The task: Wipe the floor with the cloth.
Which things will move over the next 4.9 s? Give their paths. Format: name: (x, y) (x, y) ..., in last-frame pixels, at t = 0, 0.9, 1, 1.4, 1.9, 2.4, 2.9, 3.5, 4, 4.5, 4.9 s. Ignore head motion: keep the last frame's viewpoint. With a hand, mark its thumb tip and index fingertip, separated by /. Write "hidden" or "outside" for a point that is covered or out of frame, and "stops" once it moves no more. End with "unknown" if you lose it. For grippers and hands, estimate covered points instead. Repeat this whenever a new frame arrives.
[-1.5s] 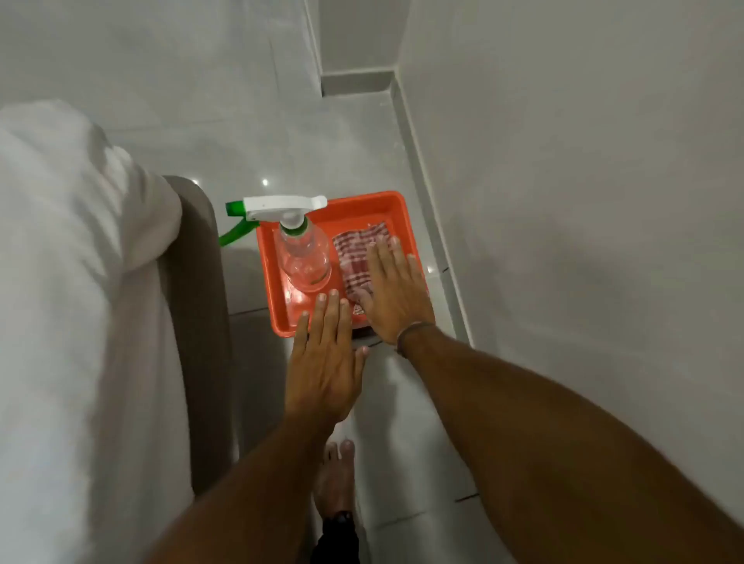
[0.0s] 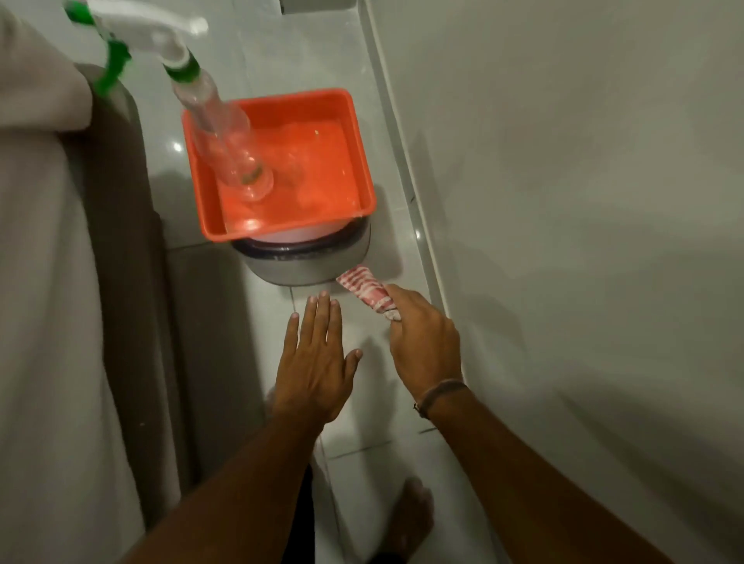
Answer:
red and white checkered cloth: (371, 292) (394, 348) (395, 348) (407, 315) (420, 347) (440, 425) (413, 313) (442, 434) (415, 319) (434, 403) (434, 408)
left hand: (362, 348)/(334, 303) (368, 367)/(355, 340) (367, 368)/(355, 340) (364, 369)/(355, 342) (363, 369)/(355, 341) (362, 370)/(354, 341) (363, 371)/(355, 341) (362, 370)/(354, 341) (363, 369)/(354, 340) (363, 370)/(356, 342) (363, 375)/(354, 346)
right hand: (380, 325)/(391, 294) (379, 369)/(393, 338) (382, 359)/(392, 331) (397, 317)/(406, 293) (414, 345)/(424, 325) (433, 424)/(444, 403) (406, 313)/(418, 292) (430, 436)/(444, 413) (402, 320)/(419, 299) (416, 408)/(437, 381) (440, 430)/(433, 399)

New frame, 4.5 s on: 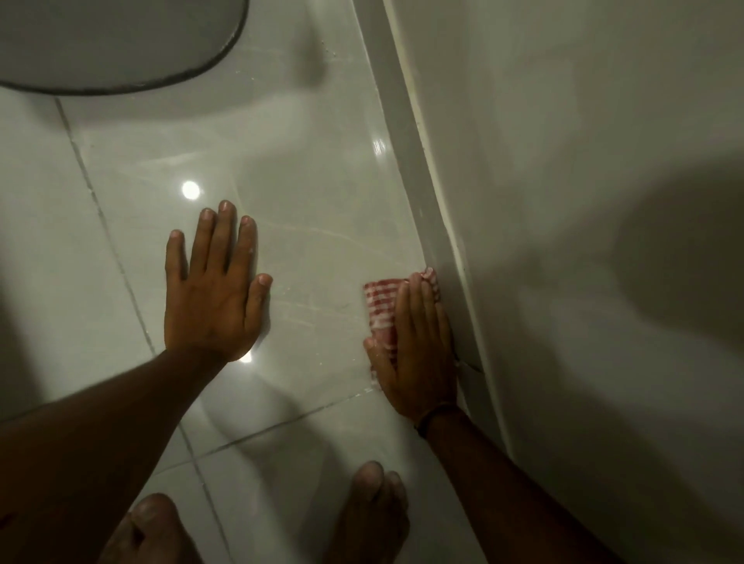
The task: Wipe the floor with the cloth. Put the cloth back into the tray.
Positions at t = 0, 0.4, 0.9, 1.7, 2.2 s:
red and white checkered cloth: (405, 326) (405, 334) (421, 394) hidden outside
left hand: (259, 274)/(238, 218) (256, 283)/(236, 228) (218, 391)/(189, 308) unknown
right hand: (371, 337)/(408, 286) (416, 372)/(402, 320) (428, 394)/(423, 394) unknown

